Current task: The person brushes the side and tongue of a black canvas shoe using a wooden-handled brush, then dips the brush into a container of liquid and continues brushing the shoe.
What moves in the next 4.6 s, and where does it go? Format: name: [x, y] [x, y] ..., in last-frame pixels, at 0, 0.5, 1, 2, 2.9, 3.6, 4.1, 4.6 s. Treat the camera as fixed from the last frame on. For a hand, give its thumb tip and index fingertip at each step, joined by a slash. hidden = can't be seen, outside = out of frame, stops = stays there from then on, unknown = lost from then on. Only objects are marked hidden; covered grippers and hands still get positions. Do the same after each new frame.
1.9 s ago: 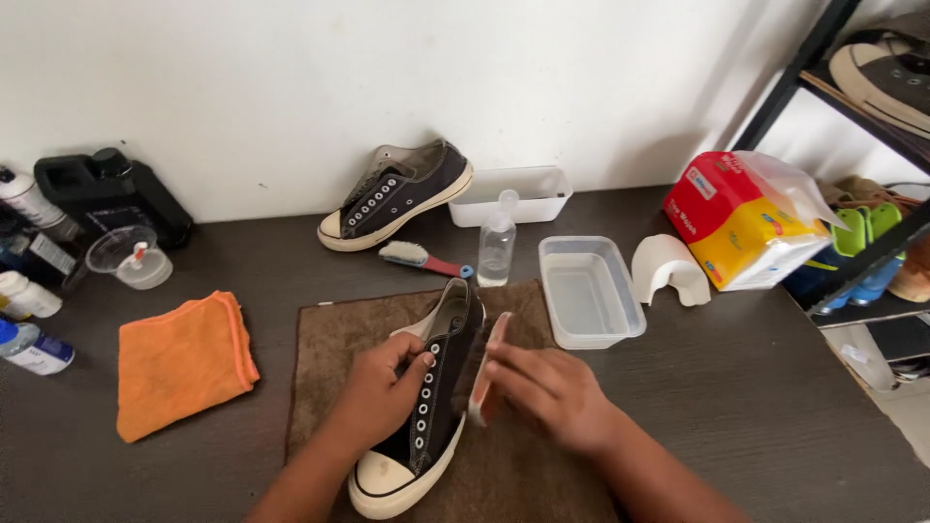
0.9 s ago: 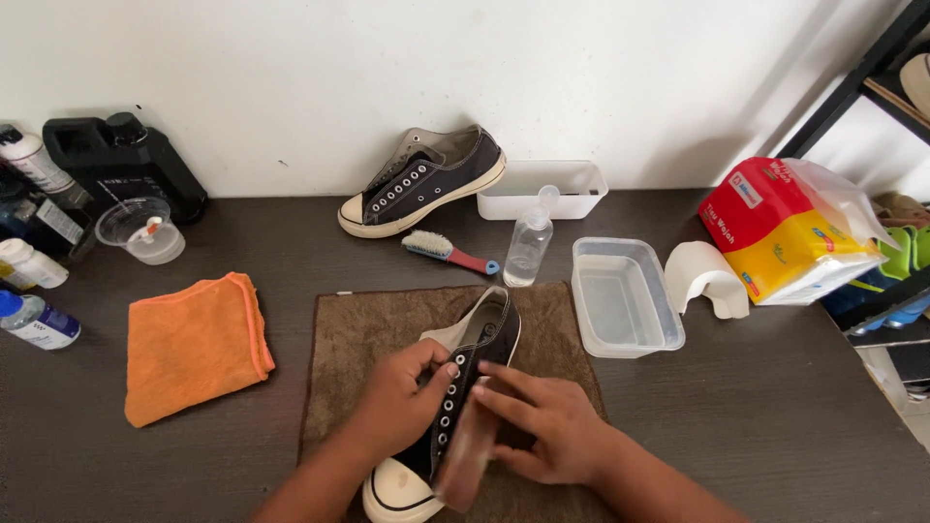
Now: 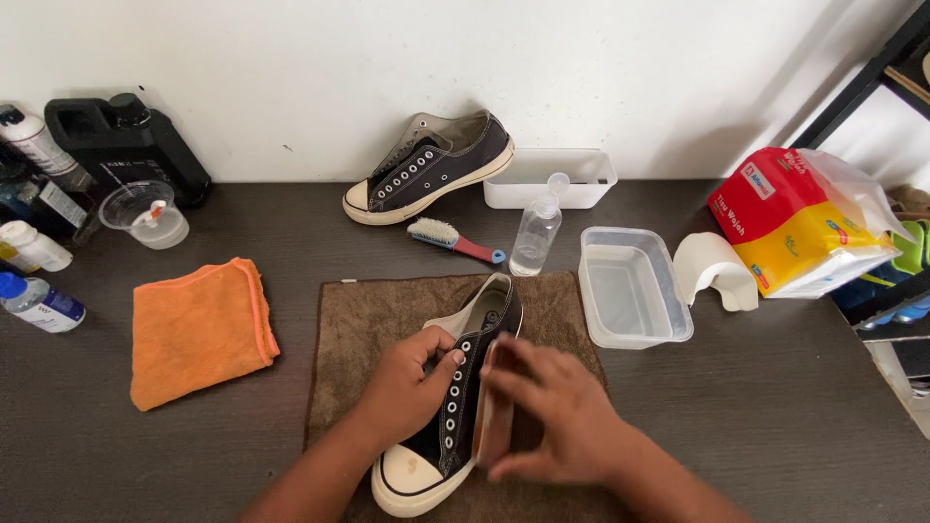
wooden shoe brush: [494, 404] [503, 352] [490, 377] [491, 372] [513, 329] [512, 337] [496, 377] [512, 339]
right hand: [489, 482]/[486, 372] [489, 410]/[502, 321] [479, 446]/[485, 347] [477, 440]/[491, 340] [489, 368]/[530, 290] [493, 385]/[521, 302] [494, 444]/[493, 346] [498, 390]/[521, 304]

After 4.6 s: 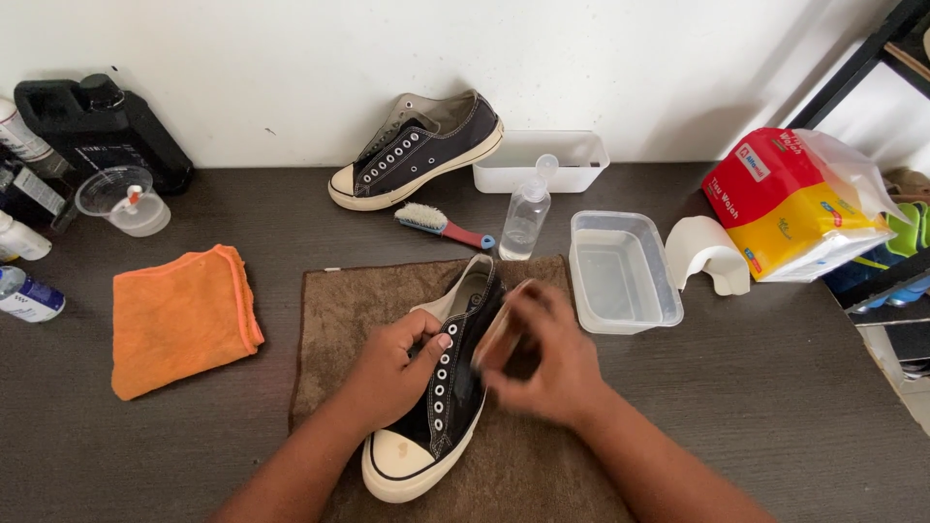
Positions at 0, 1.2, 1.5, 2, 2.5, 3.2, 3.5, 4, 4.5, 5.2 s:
wooden shoe brush: [500, 330] [478, 354] [471, 369] [481, 336] [471, 351] [476, 329] [467, 359] [466, 354] [461, 380] [472, 366]
right hand: [485, 381]/[509, 294] [464, 410]/[472, 323] [464, 427]/[466, 342] [457, 399]/[488, 302] [456, 415]/[471, 327] [462, 388]/[480, 295] [458, 419]/[461, 327] [453, 418]/[458, 327] [455, 435]/[453, 348] [466, 419]/[463, 332]

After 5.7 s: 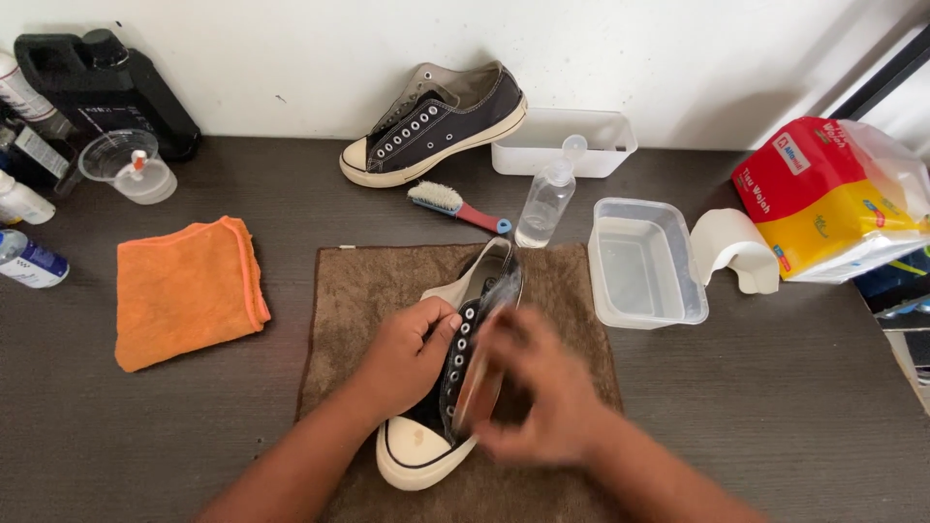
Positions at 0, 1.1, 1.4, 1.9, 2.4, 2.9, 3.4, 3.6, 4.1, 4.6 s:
wooden shoe brush: [482, 372] [500, 355] [496, 352] [500, 340] [502, 329] [468, 381] [503, 321] [484, 362] [477, 385] [500, 350]
left hand: [451, 309]/[454, 341] [457, 324]/[460, 342] [458, 327]/[461, 344] [456, 325]/[460, 344] [452, 317]/[459, 343] [454, 316]/[459, 342] [456, 322]/[458, 344] [454, 321]/[455, 339] [451, 320]/[451, 341] [445, 313]/[448, 342]
right hand: [477, 441]/[477, 335] [487, 386]/[548, 285] [490, 382]/[530, 301] [529, 355]/[491, 341] [486, 391]/[491, 305] [457, 456]/[450, 379] [483, 380]/[495, 303] [472, 427]/[465, 360] [475, 474]/[460, 380] [486, 418]/[487, 329]

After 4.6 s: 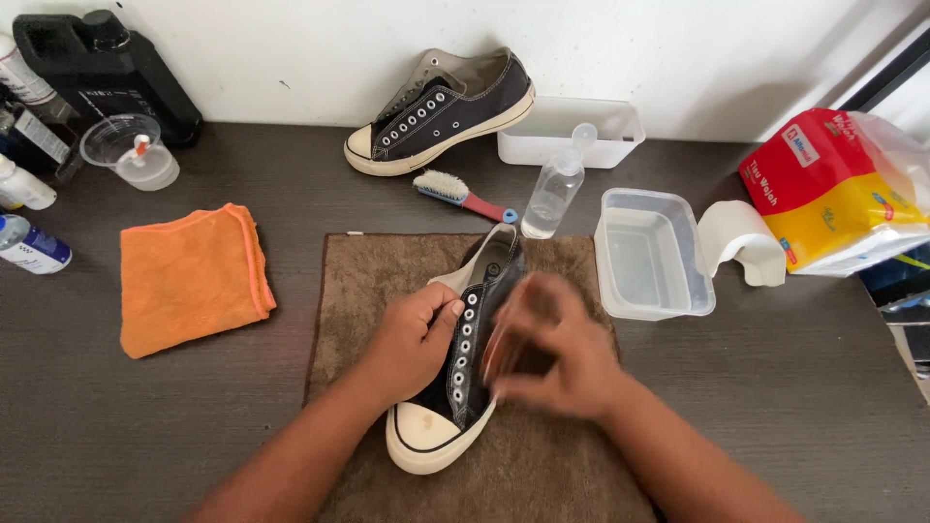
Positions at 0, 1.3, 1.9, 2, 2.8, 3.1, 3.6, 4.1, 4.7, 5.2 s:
wooden shoe brush: [507, 334] [510, 321] [491, 358] [525, 296] [503, 313] [500, 314] [509, 300] [488, 330] [520, 295] [484, 347]
left hand: [452, 297]/[455, 326] [459, 308]/[460, 327] [459, 313]/[462, 330] [461, 303]/[462, 332] [462, 304]/[466, 332] [464, 302]/[470, 334] [465, 316]/[472, 336] [467, 321]/[474, 337] [462, 304]/[472, 337] [462, 304]/[471, 327]
right hand: [493, 401]/[495, 313] [493, 372]/[494, 293] [480, 433]/[473, 346] [497, 341]/[526, 264] [474, 395]/[485, 338] [469, 387]/[482, 309] [480, 360]/[502, 285] [467, 406]/[468, 320] [473, 373]/[503, 298] [454, 415]/[466, 344]

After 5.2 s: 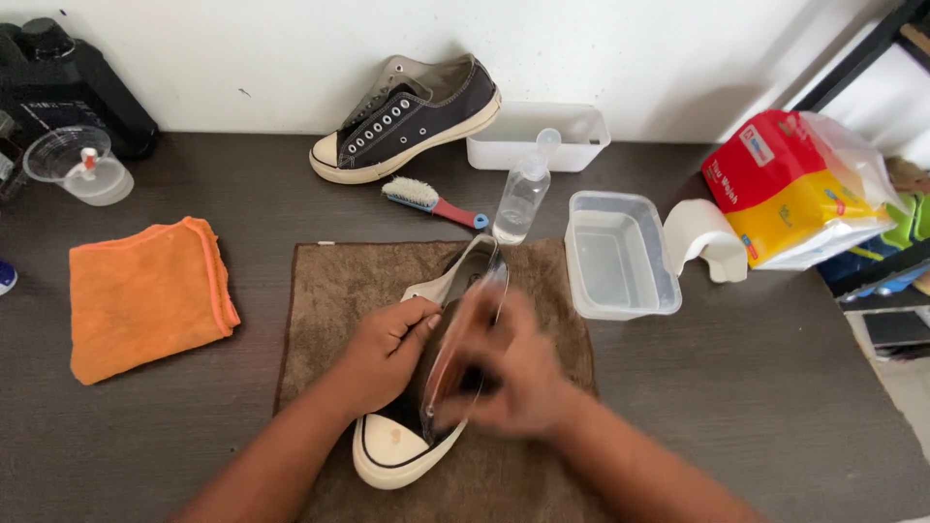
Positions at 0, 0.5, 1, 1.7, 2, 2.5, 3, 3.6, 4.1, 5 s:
wooden shoe brush: [459, 353] [501, 289] [463, 364] [467, 363] [448, 374] [488, 291] [457, 353] [444, 367] [497, 286] [499, 302]
left hand: [436, 310]/[446, 333] [436, 312]/[448, 339] [433, 310]/[434, 345] [436, 321]/[436, 340] [435, 322]/[436, 342] [442, 320]/[430, 345] [436, 316]/[448, 334] [431, 314]/[446, 333] [432, 315]/[446, 345] [434, 314]/[436, 344]
right hand: [431, 423]/[440, 351] [464, 340]/[500, 267] [451, 442]/[443, 358] [456, 431]/[449, 351] [438, 451]/[430, 372] [460, 347]/[486, 271] [447, 421]/[438, 347] [434, 445]/[422, 366] [465, 339]/[498, 266] [470, 350]/[492, 277]

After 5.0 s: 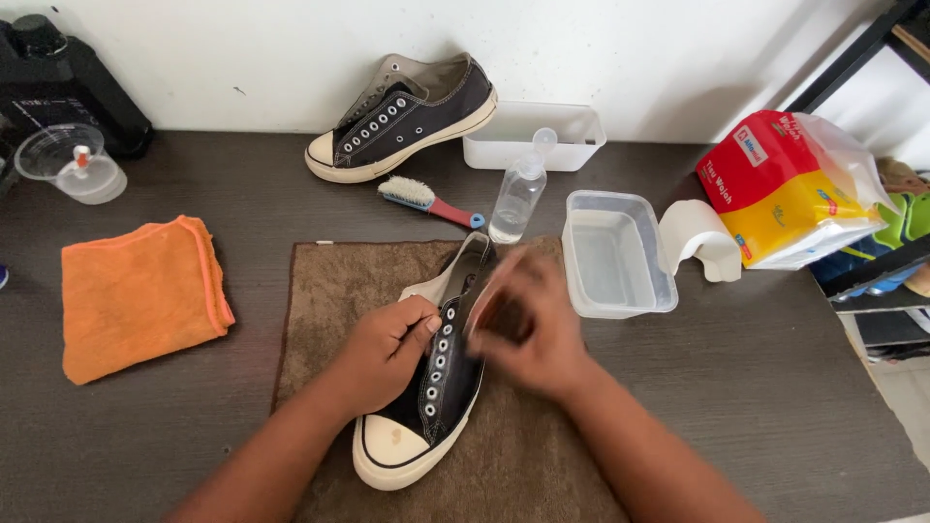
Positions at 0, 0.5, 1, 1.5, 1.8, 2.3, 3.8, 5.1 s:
wooden shoe brush: [496, 301] [458, 370] [497, 305] [466, 381] [462, 377] [491, 313] [457, 364] [449, 360]
right hand: [468, 349]/[489, 276] [450, 448]/[441, 352] [476, 356]/[490, 286] [455, 463]/[441, 371] [450, 457]/[435, 360] [472, 368]/[483, 288] [453, 441]/[445, 353] [433, 435]/[432, 353]

